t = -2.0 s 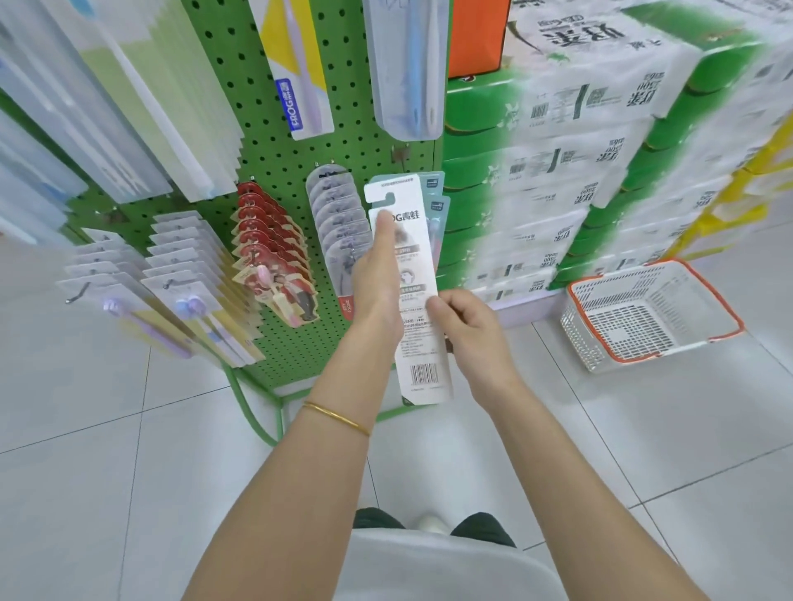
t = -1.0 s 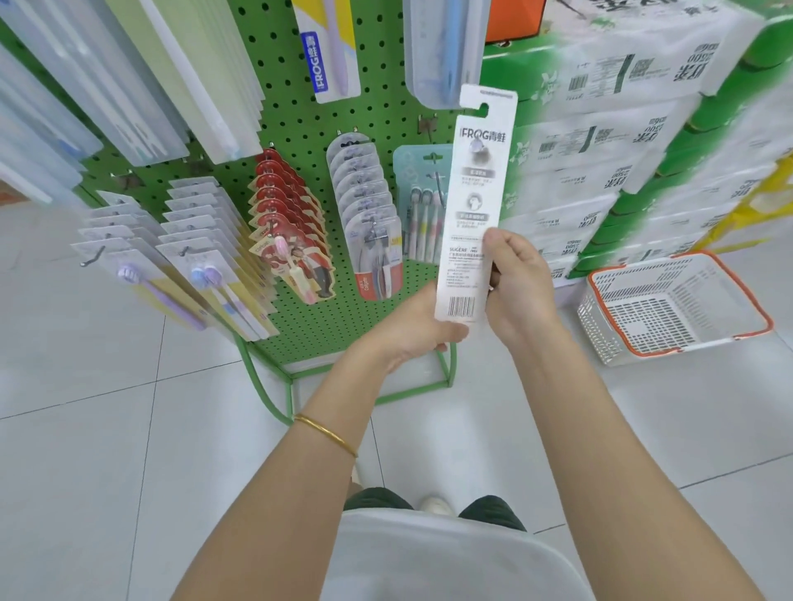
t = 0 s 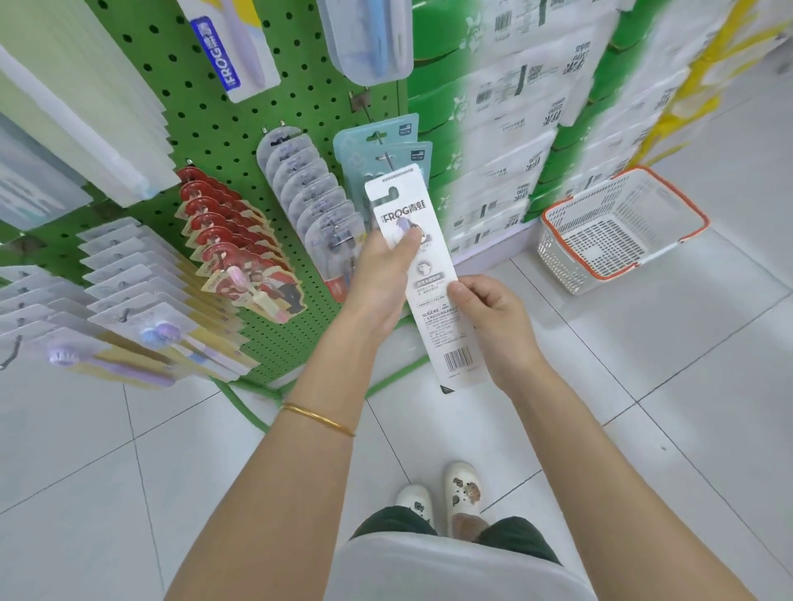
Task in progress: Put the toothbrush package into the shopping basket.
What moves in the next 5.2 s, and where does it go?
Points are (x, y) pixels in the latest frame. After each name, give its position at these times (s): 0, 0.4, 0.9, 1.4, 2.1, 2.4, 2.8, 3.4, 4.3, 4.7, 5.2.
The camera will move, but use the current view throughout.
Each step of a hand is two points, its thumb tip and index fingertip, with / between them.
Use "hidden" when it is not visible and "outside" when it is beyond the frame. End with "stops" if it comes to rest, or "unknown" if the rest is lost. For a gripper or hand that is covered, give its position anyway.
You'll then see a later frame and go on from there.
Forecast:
white and yellow FROG toothbrush package: (428, 283) (546, 260) (669, 205) (696, 153) (647, 208) (591, 251) (581, 259) (686, 176) hidden hidden hidden
left hand: (416, 231)/(429, 226) (548, 244)/(514, 230) (669, 181)/(663, 167) (687, 136)/(671, 129) (634, 209)/(640, 210) (594, 234)/(594, 235) (593, 245)/(593, 243) (713, 180)/(727, 171) (577, 245)/(575, 243) (386, 152)/(385, 146) outside
right hand: (451, 285)/(441, 291) (566, 265)/(555, 263) (699, 212)/(704, 201) (719, 158)/(718, 153) (655, 211)/(656, 213) (598, 253)/(600, 251) (600, 260)/(593, 257) (700, 195)/(699, 196) (580, 228)/(571, 238) (399, 108)/(379, 115) outside

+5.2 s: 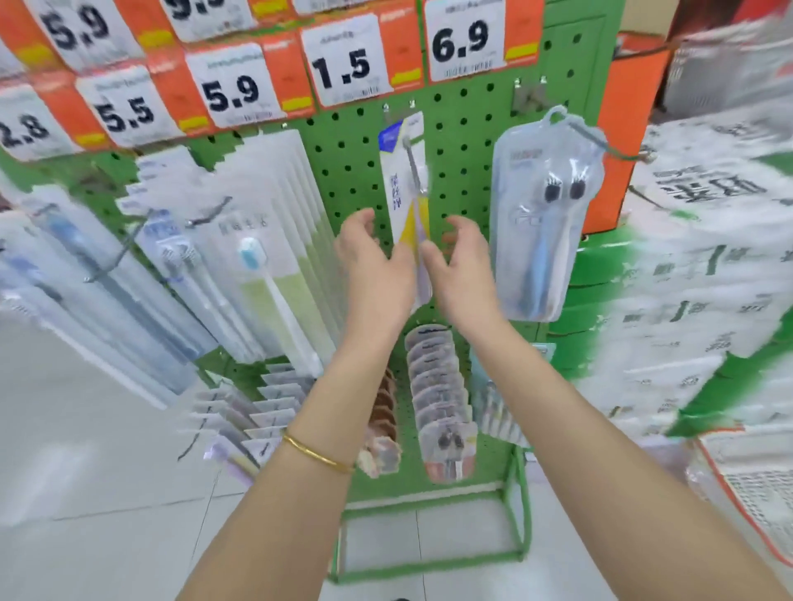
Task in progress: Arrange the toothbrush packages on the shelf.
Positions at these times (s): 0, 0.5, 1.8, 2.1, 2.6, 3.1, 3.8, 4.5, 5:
white and yellow FROG toothbrush package: (406, 208) (426, 237) (458, 389) (487, 424) (534, 406) (534, 391) (496, 398) (479, 413) (469, 348)
left hand: (398, 244)/(369, 213) (399, 209)/(401, 192) (431, 313)/(439, 323) (489, 381)/(480, 363) (545, 532)/(516, 415) (544, 542)/(502, 399) (504, 425)/(517, 433) (462, 317)/(475, 315) (447, 280)/(456, 261)
right hand: (424, 242)/(450, 215) (428, 235)/(427, 245) (453, 376)/(451, 374) (496, 411)/(481, 413) (552, 388)/(540, 394) (544, 383)/(539, 396) (509, 400)/(509, 381) (489, 419)/(481, 407) (437, 402)/(461, 338)

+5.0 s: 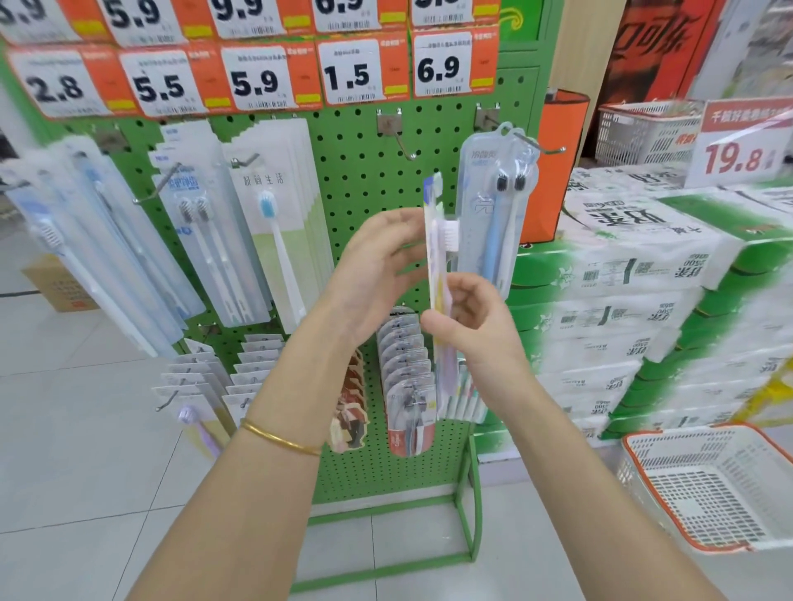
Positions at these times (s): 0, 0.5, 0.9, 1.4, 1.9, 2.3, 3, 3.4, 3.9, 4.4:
white and yellow FROG toothbrush package: (440, 291) (423, 242) (411, 234) (398, 199) (397, 208) (386, 207) stops
pale blue twin toothbrush package: (493, 213) (493, 213) (493, 213) (493, 213) (493, 213) (493, 213) (496, 209) (517, 244) (557, 271) (550, 378)
left hand: (428, 226)/(432, 222) (392, 205)/(407, 205) (385, 206)/(393, 199) (382, 211)/(402, 169) (363, 247)/(359, 191) (433, 280)/(446, 245) (464, 259)/(465, 228) (466, 248)/(466, 233) (475, 240)/(484, 234) (532, 309)/(487, 284)
right hand: (418, 316)/(434, 281) (388, 262)/(441, 244) (375, 253)/(426, 236) (385, 215)/(411, 206) (379, 241)/(429, 212) (491, 270)/(513, 245) (512, 236)/(509, 235) (544, 261)/(553, 263) (579, 279)/(588, 292) (557, 359)/(552, 361)

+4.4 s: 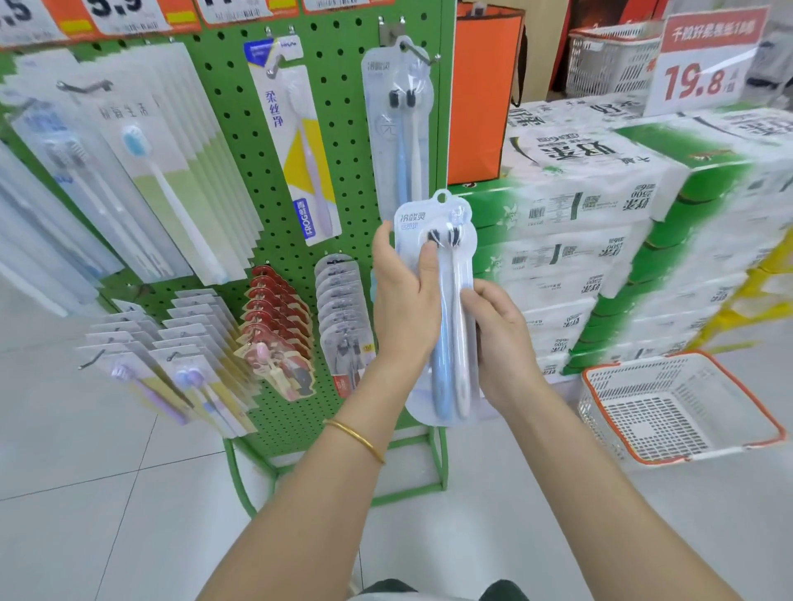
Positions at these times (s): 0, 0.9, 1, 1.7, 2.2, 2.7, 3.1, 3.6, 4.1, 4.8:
pale blue twin toothbrush package: (442, 307) (490, 317) (494, 318) (471, 297) (440, 321) (435, 312) (437, 291) (442, 172) (416, 168) (403, 140)
left hand: (430, 241)/(391, 219) (500, 409)/(473, 307) (497, 408)/(473, 307) (474, 361)/(476, 336) (433, 261)/(435, 264) (409, 229)/(411, 239) (422, 205)/(428, 217) (388, 150)/(414, 162) (366, 148)/(386, 162) (366, 146)/(368, 157)
right hand: (459, 291)/(450, 292) (508, 301)/(505, 306) (508, 302)/(503, 305) (488, 303)/(482, 293) (461, 313)/(451, 307) (448, 292)/(415, 300) (416, 290)/(417, 274) (404, 204)/(474, 171) (380, 186)/(446, 167) (415, 144)/(458, 125)

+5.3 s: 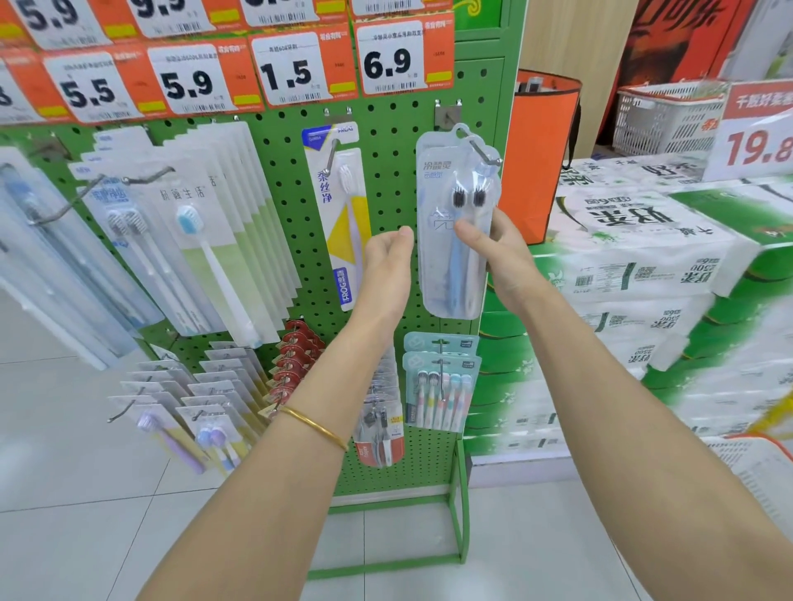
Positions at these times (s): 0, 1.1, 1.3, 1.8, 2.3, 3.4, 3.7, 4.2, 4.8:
pale blue twin toothbrush package: (456, 227) (500, 311) (511, 338) (527, 436) (544, 406) (463, 242) (451, 218) (453, 227) (453, 227)
pale blue twin toothbrush package: hidden (537, 170) (554, 195) (470, 402) (452, 388) (391, 332) (407, 335) (472, 391) (516, 391)
left hand: (409, 228)/(417, 244) (403, 230)/(415, 240) (413, 238)/(439, 245) (481, 353)/(491, 344) (424, 336)/(430, 339) (357, 290)/(366, 287) (375, 286)/(383, 287) (450, 323)/(465, 330) (521, 352)/(466, 302)
right hand: (447, 223)/(455, 207) (507, 273)/(492, 246) (516, 301)/(499, 268) (526, 377)/(522, 387) (548, 355)/(556, 371) (466, 215)/(476, 228) (452, 215)/(464, 208) (460, 384)/(451, 403) (527, 380)/(521, 384)

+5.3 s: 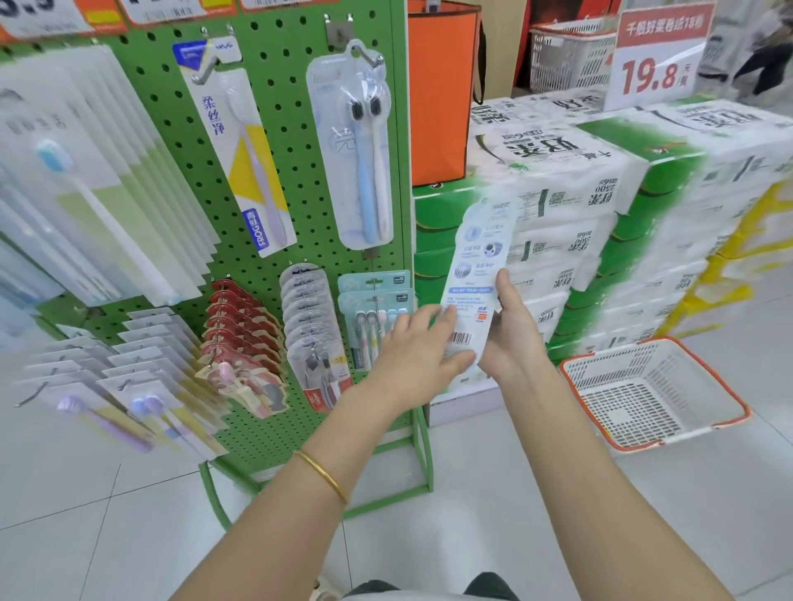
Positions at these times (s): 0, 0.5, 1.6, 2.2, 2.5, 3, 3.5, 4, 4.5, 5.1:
pale blue twin toothbrush package: (476, 283) (447, 283) (385, 192) (374, 185) (364, 165) (358, 152) (359, 156) (360, 149) stops
teal toothbrush multipack: (374, 325) (374, 325) (374, 325) (374, 325) (374, 325) (374, 325) (374, 325) (374, 325) (374, 325) (354, 313)
left hand: (472, 348)/(452, 300) (447, 339)/(452, 287) (362, 138)/(381, 138) (348, 144)/(347, 149) (328, 163)/(318, 156) (334, 181)/(319, 170) (336, 198)/(322, 182) (334, 259)/(328, 239) (346, 321)/(348, 304) (346, 329)/(350, 313)
right hand: (495, 268)/(465, 281) (451, 292)/(459, 276) (387, 229)/(419, 192) (376, 217)/(405, 186) (364, 195)/(393, 168) (357, 184)/(384, 160) (362, 193)/(394, 166) (403, 249)/(419, 223) (408, 307)/(416, 281) (413, 303)/(408, 308)

